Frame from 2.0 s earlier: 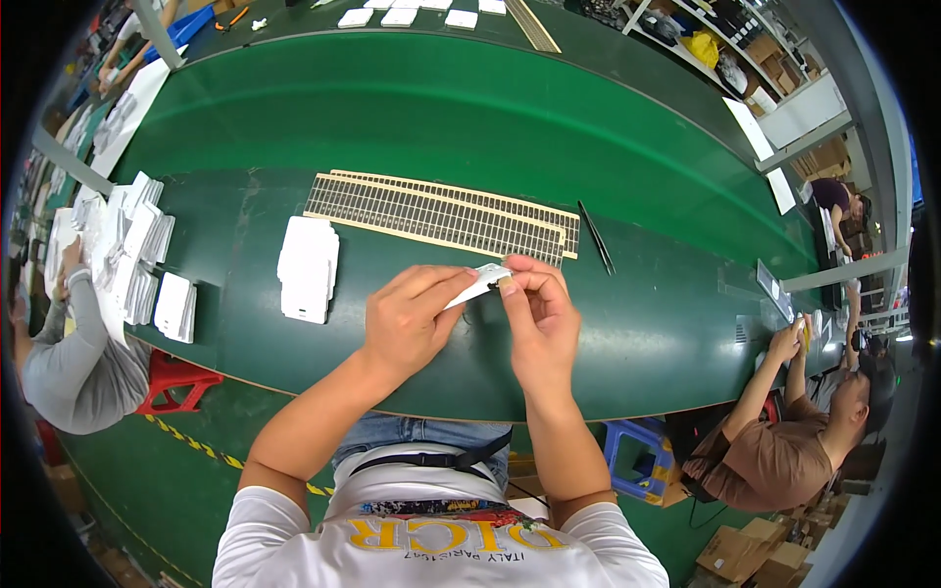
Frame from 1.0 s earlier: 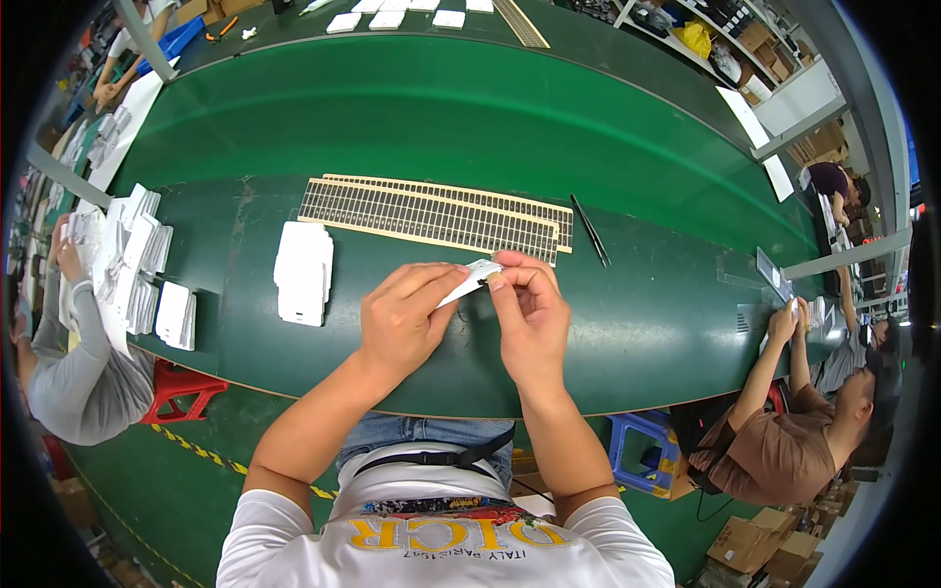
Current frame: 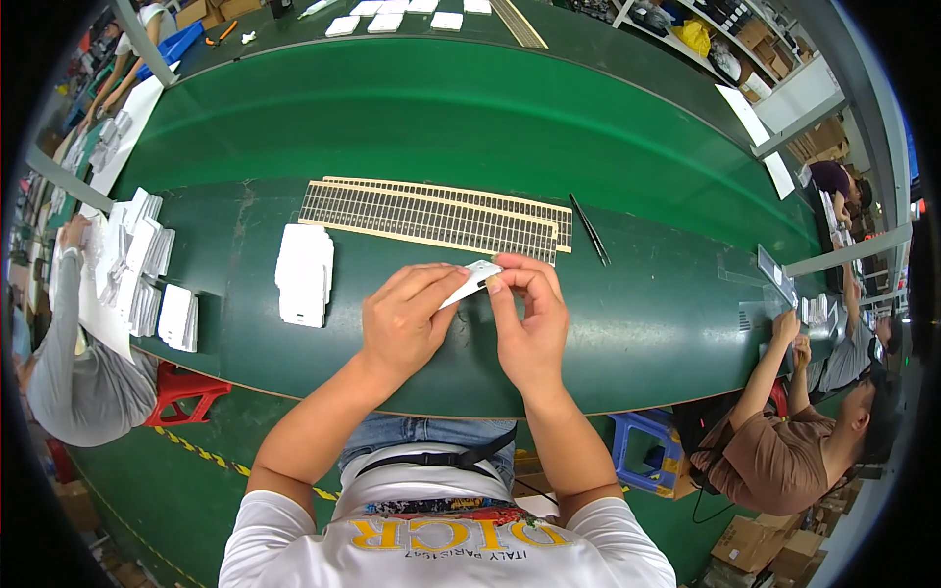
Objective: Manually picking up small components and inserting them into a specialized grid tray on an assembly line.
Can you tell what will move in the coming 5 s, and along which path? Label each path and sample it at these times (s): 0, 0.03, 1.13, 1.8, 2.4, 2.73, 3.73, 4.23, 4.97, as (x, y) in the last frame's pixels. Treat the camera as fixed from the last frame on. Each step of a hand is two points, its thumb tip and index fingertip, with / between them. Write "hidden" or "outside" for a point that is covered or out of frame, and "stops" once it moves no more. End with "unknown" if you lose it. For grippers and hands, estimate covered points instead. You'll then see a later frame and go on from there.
white plastic device casing: (469, 282) (469, 282) (613, 296) (700, 304) (699, 302) (699, 302) (699, 302) (699, 302) hidden
white plastic device casing: (303, 295) (303, 295) (303, 295) (393, 346) (477, 353) stops
stack of white casings: (304, 270) (304, 270) (304, 270) (384, 314) (475, 312) (478, 302) stops
tan grid sheet of black stickers: (429, 219) (429, 219) (429, 219) (429, 219) (432, 221) (422, 216) (413, 228) stops
right hand: (492, 281)/(496, 278) (494, 282)/(498, 277) (645, 288)/(649, 270) (715, 280)/(725, 270) (539, 247)/(553, 231) (532, 240)/(544, 228) (530, 242)/(537, 236) (532, 242)/(537, 239) (558, 245)/(569, 230)

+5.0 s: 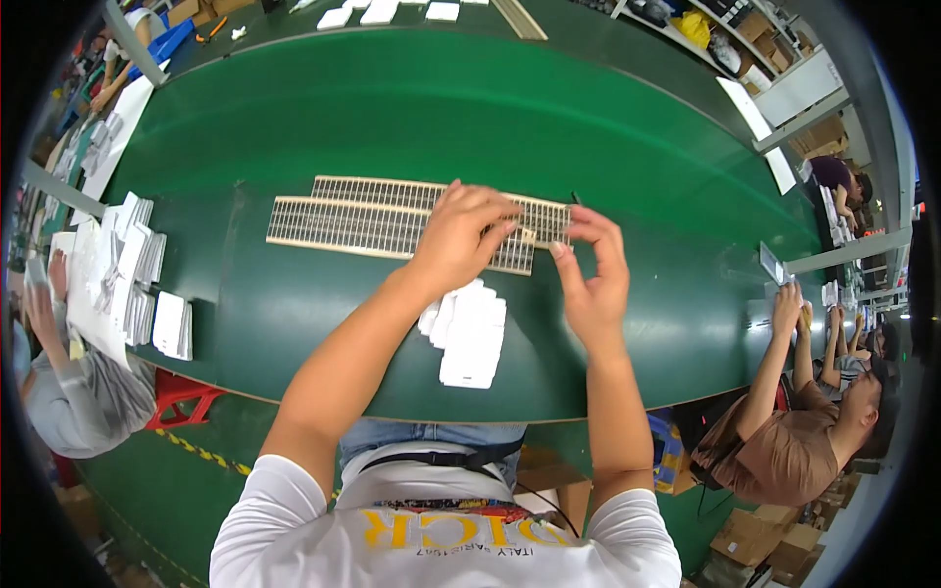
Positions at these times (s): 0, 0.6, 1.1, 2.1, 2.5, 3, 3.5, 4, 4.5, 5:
white plastic device casing: (470, 357) (469, 353) (454, 359) (475, 365) (467, 364) (474, 372) (476, 379) (475, 391) (480, 382) (491, 387)
small black sticker: (543, 245) (506, 317) (506, 301) (506, 264) (507, 299) (504, 317) (504, 321) (502, 331) (509, 323) (516, 315)
left hand: (509, 225)/(516, 211) (466, 217)/(467, 197) (415, 360)/(420, 314) (469, 369)/(494, 357) (462, 371)/(485, 359) (470, 378)/(491, 365) (469, 384)/(493, 372) (468, 394)/(487, 384) (469, 388)/(484, 376) (483, 390)/(503, 379)
right hand: (556, 246)/(568, 231) (462, 373)/(497, 321) (452, 365)/(512, 339) (527, 338)/(526, 321) (529, 323)/(545, 280) (520, 319)/(538, 283) (524, 324)/(519, 299) (512, 337)/(511, 324) (519, 334)/(523, 330) (518, 316)/(525, 306)

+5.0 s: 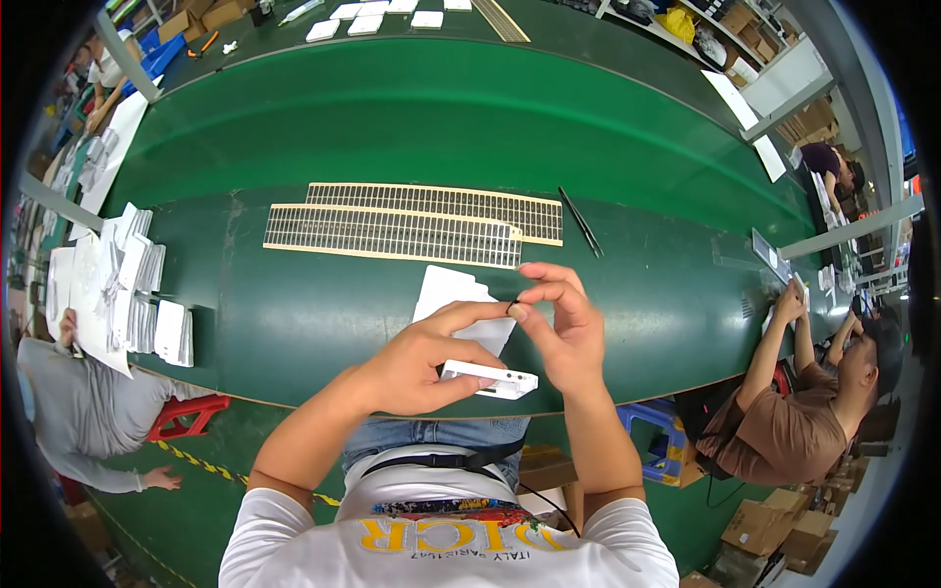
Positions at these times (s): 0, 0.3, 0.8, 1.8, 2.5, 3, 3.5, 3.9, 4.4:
white plastic device casing: (490, 379) (481, 378) (470, 312) (479, 300) (478, 299) (480, 300) (479, 301) (476, 299) (477, 307)
small black sticker: (512, 309) (506, 312) (537, 302) (499, 297) stops
left hand: (482, 384)/(501, 372) (472, 381)/(492, 370) (463, 325)/(484, 300) (467, 307)/(483, 280) (467, 307)/(484, 280) (468, 307)/(482, 280) (468, 307)/(481, 281) (467, 306)/(481, 279) (471, 315)/(486, 287)
right hand: (513, 310)/(520, 300) (509, 319)/(519, 310) (541, 309)/(543, 304) (508, 300)/(513, 296) (505, 299)/(511, 294) (505, 297)/(516, 293) (504, 301)/(513, 294) (514, 309)/(516, 289) (512, 310)/(516, 290)

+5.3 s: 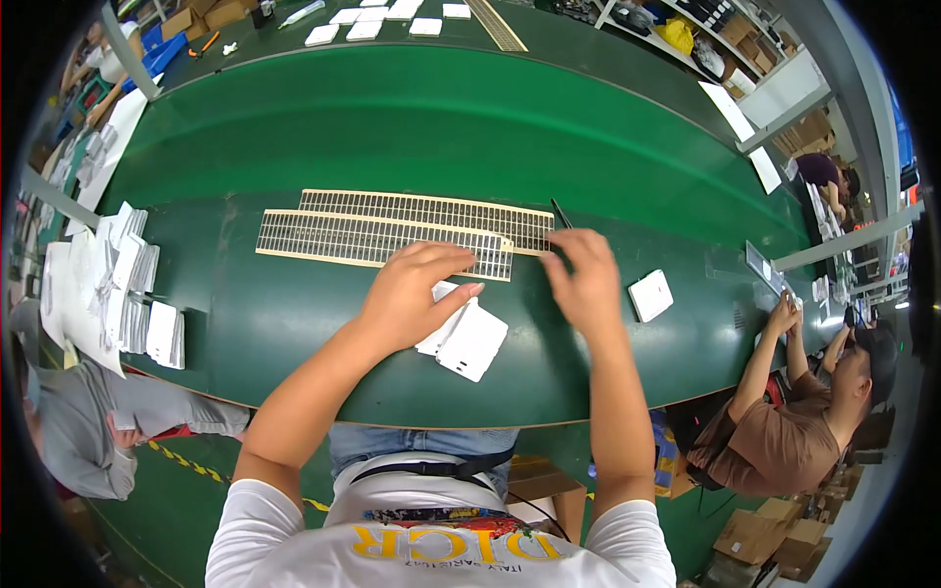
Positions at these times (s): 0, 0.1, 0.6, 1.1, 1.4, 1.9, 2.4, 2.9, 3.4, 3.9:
tan grid sheet of black stickers: (384, 241) (384, 241) (383, 241) (387, 248) (388, 251) (386, 258) (385, 259) stops
left hand: (472, 293)/(472, 265) (476, 284)/(470, 253) (481, 257)/(484, 228) (489, 245)/(493, 240) (489, 246)/(492, 243) stops
right hand: (547, 255)/(553, 237) (510, 254)/(515, 236) (504, 253)/(509, 245) (504, 254)/(509, 248) stops

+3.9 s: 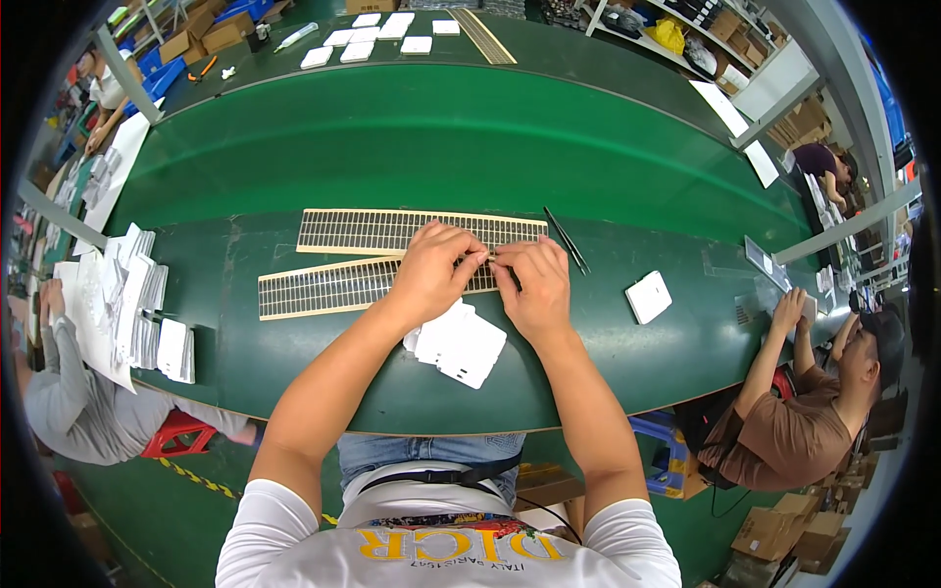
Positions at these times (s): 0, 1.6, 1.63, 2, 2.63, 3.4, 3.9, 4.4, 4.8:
white plastic device casing: (470, 351) (474, 337) (475, 336) (477, 332) (479, 333) (478, 332) (474, 334) (568, 318) (643, 312)
small black sticker: hidden (516, 333) (511, 333) (493, 333) (493, 333) (493, 330) (492, 328) (588, 298) hidden
left hand: (482, 254)/(477, 257) (460, 345)/(474, 328) (460, 344)/(474, 327) (467, 341)/(479, 322) (470, 342)/(482, 323) (468, 341)/(481, 322) (468, 339)/(478, 322) (486, 346)/(488, 320) (456, 323)/(455, 306)
right hand: (496, 266)/(503, 264) (524, 337)/(527, 333) (518, 338)/(522, 333) (502, 336)/(508, 333) (504, 335)/(505, 333) (499, 339)/(505, 331) (499, 345)/(505, 327) (596, 304)/(590, 285) (659, 293)/(653, 281)

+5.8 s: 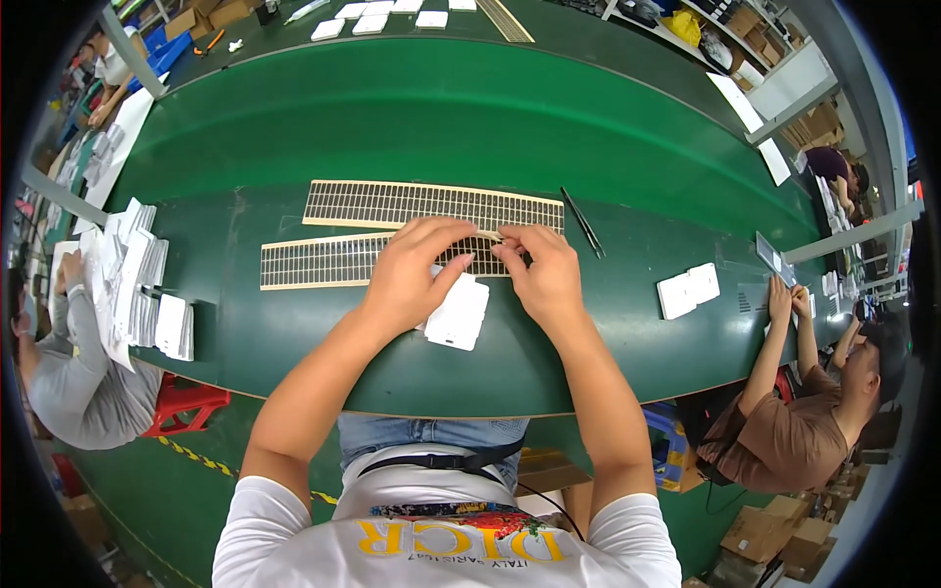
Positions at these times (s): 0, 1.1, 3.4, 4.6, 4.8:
white plastic device casing: (459, 315) (459, 315) (495, 295) (543, 310) (620, 299)
small black sticker: hidden (487, 264) (508, 295) (563, 297) hidden
left hand: (471, 260)/(471, 234) (448, 213)/(453, 195) (479, 308)/(494, 283) (519, 339)/(522, 302) (493, 303)/(486, 268)
right hand: (497, 250)/(502, 234) (463, 340)/(486, 269) (514, 296)/(518, 292) (575, 297)/(569, 277) (643, 276)/(635, 265)

